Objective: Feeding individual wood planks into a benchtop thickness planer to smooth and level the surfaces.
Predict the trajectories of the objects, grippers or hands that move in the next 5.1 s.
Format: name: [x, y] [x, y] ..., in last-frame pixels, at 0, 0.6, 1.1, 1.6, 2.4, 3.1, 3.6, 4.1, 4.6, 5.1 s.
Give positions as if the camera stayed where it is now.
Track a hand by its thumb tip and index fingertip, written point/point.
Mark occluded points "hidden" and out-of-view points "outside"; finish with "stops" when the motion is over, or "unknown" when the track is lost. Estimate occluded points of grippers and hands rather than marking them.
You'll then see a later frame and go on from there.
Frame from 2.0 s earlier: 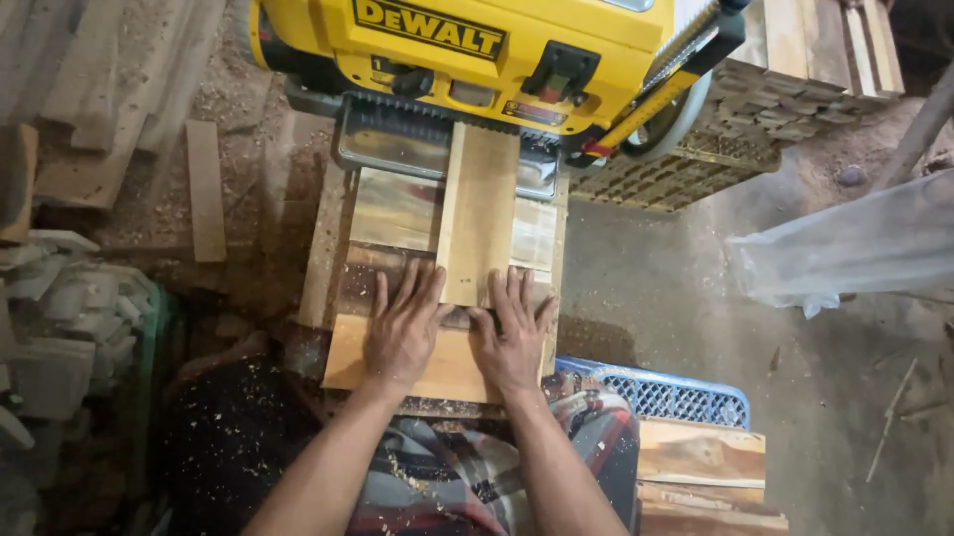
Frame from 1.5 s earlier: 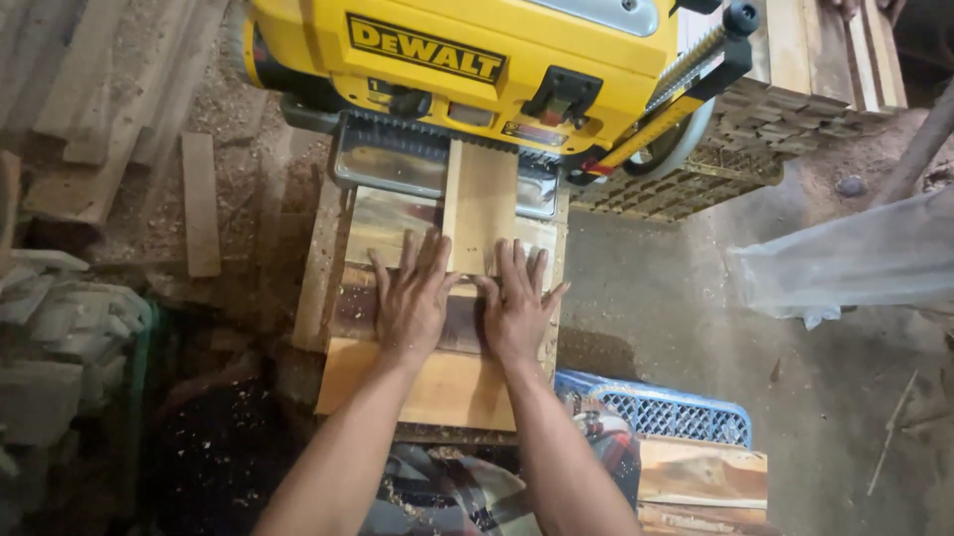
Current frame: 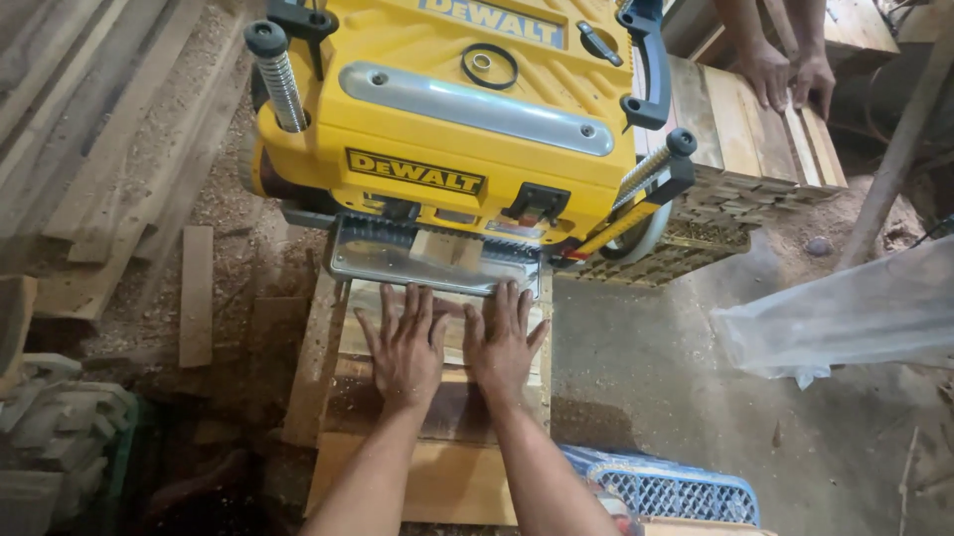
knotted orange and cream wood plank: [705, 530] [705, 530] [705, 530] [705, 530] [705, 530] [705, 530] [705, 530] [705, 530] outside outside
left hand: [451, 314]/[429, 287] [450, 314]/[427, 288] [451, 313]/[426, 282] [450, 314]/[428, 279] [451, 311]/[426, 277] [449, 311]/[433, 290] [448, 312]/[435, 309] [631, 435]/[601, 387] outside/[663, 524] outside
right hand: [468, 304]/[500, 282] [467, 308]/[501, 281] [465, 305]/[503, 280] [466, 303]/[496, 282] [469, 303]/[496, 281] [466, 305]/[489, 283] [479, 385]/[492, 350] [677, 521]/[682, 505] outside outside

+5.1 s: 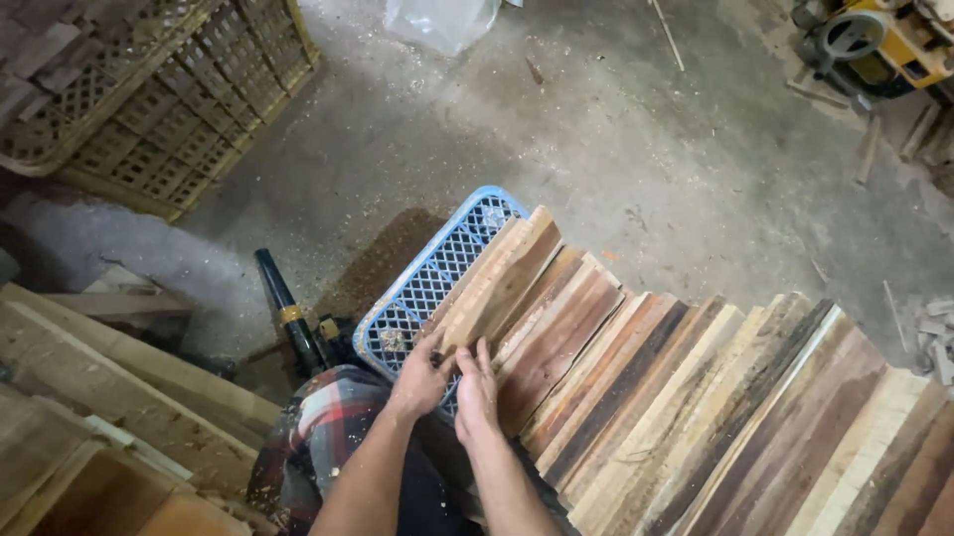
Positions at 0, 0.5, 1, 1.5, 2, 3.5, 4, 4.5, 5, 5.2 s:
knotted orange and cream wood plank: [499, 280] [490, 292] [495, 315] [344, 336] outside outside outside outside outside outside
left hand: [461, 358]/[448, 327] [436, 332]/[435, 320] [436, 356]/[452, 333] [319, 478]/[309, 426] outside outside outside outside outside outside
right hand: [460, 349]/[485, 337] [475, 359]/[507, 338] [510, 369]/[507, 352] [381, 440]/[378, 393] outside outside outside outside outside outside

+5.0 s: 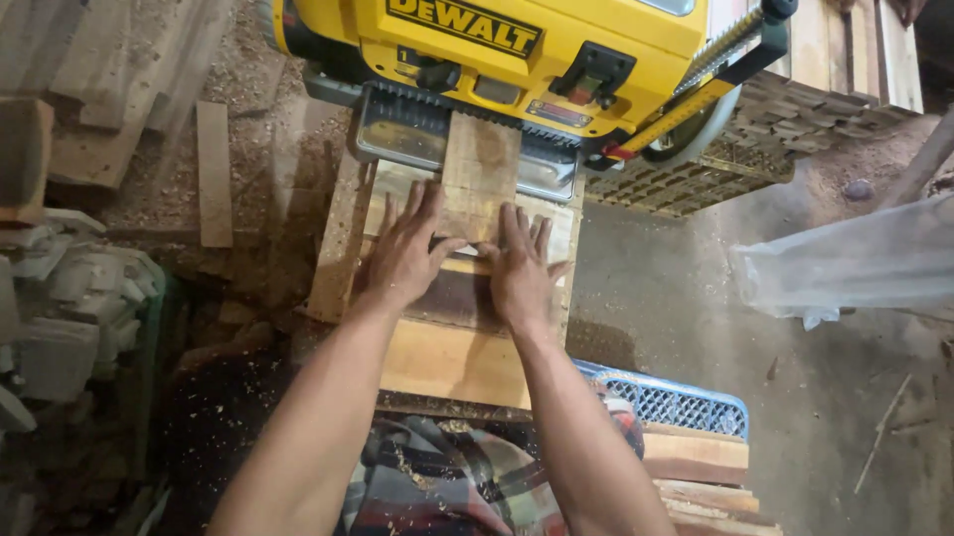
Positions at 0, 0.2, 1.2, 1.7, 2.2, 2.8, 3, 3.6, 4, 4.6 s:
knotted orange and cream wood plank: [479, 179] [481, 165] [487, 125] [487, 125] hidden hidden hidden hidden hidden hidden
left hand: [469, 240]/[443, 183] [469, 225]/[442, 170] [468, 214]/[440, 166] [475, 215]/[439, 161] stops
right hand: [477, 242]/[507, 202] [483, 228]/[512, 191] [484, 210]/[527, 181] [481, 205]/[530, 178] [488, 203]/[527, 173] [488, 202]/[527, 174] stops

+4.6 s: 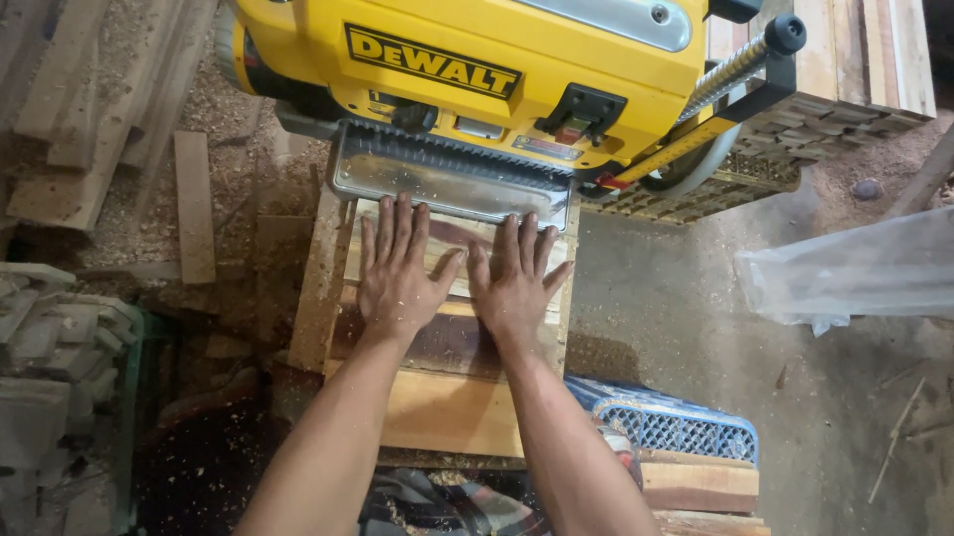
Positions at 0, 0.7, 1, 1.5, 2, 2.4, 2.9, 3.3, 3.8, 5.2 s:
two-tone tan and brown wood plank: [699, 487] [699, 487] [699, 487] [699, 487] [699, 487] [699, 487] [713, 489] [715, 494] [737, 504] [507, 311]
left hand: [466, 254]/[424, 204] [324, 239]/[293, 200] [388, 251]/[363, 199] [401, 271]/[389, 223] [503, 298]/[476, 246] [642, 406]/[628, 357] [665, 494]/[649, 458] [666, 509]/[660, 478] [700, 495]/[692, 488] [474, 425]/[462, 375]
right hand: [474, 249]/[510, 217] [324, 187]/[336, 163] [493, 225]/[517, 190] [573, 323]/[605, 301] [428, 374]/[428, 344] [685, 437]/[699, 439] [694, 506]/[670, 504] [717, 506]/[693, 505] [717, 528]/[712, 530] [519, 393]/[535, 356]

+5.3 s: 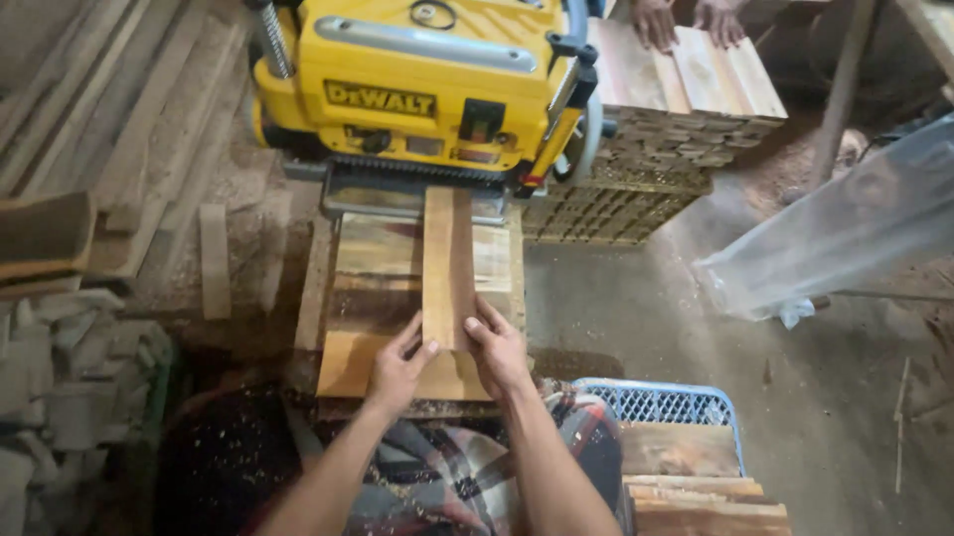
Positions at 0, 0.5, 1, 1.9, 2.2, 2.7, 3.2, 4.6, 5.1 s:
two-tone tan and brown wood plank: [449, 268] [444, 261] [441, 248] [440, 235] [441, 223] [444, 207] [444, 196] [444, 183] [446, 179]
left hand: [437, 351]/[417, 316] [436, 351]/[414, 307] [435, 334]/[414, 299] [427, 302]/[415, 273] [427, 274]/[415, 246] [433, 249]/[419, 221] [434, 233]/[415, 202] [431, 191]/[390, 175] [436, 203]/[396, 172]
right hand: [465, 325]/[480, 299] [448, 348]/[464, 295] [437, 339]/[457, 295] [439, 307]/[455, 272] [442, 279]/[457, 248] [446, 254]/[462, 224] [444, 235]/[479, 204] [451, 198]/[474, 191] [457, 192]/[480, 197]

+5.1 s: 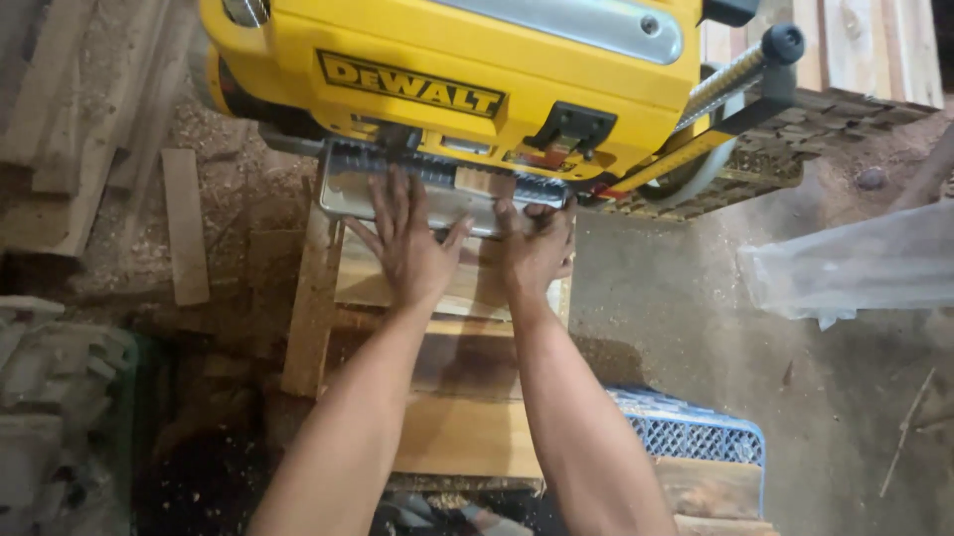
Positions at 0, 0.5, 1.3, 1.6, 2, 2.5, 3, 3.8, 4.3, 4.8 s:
left hand: [469, 224]/[418, 178] [466, 249]/[472, 203] [470, 338]/[439, 281] [472, 339]/[441, 281] [476, 338]/[442, 281] stops
right hand: [499, 206]/[527, 213] [491, 250]/[494, 199] [480, 325]/[501, 282] [479, 335]/[502, 290] [480, 333]/[503, 288] [480, 331]/[503, 286] [481, 333]/[503, 287] [482, 331]/[509, 285] [486, 332]/[507, 288] [606, 403]/[620, 367]

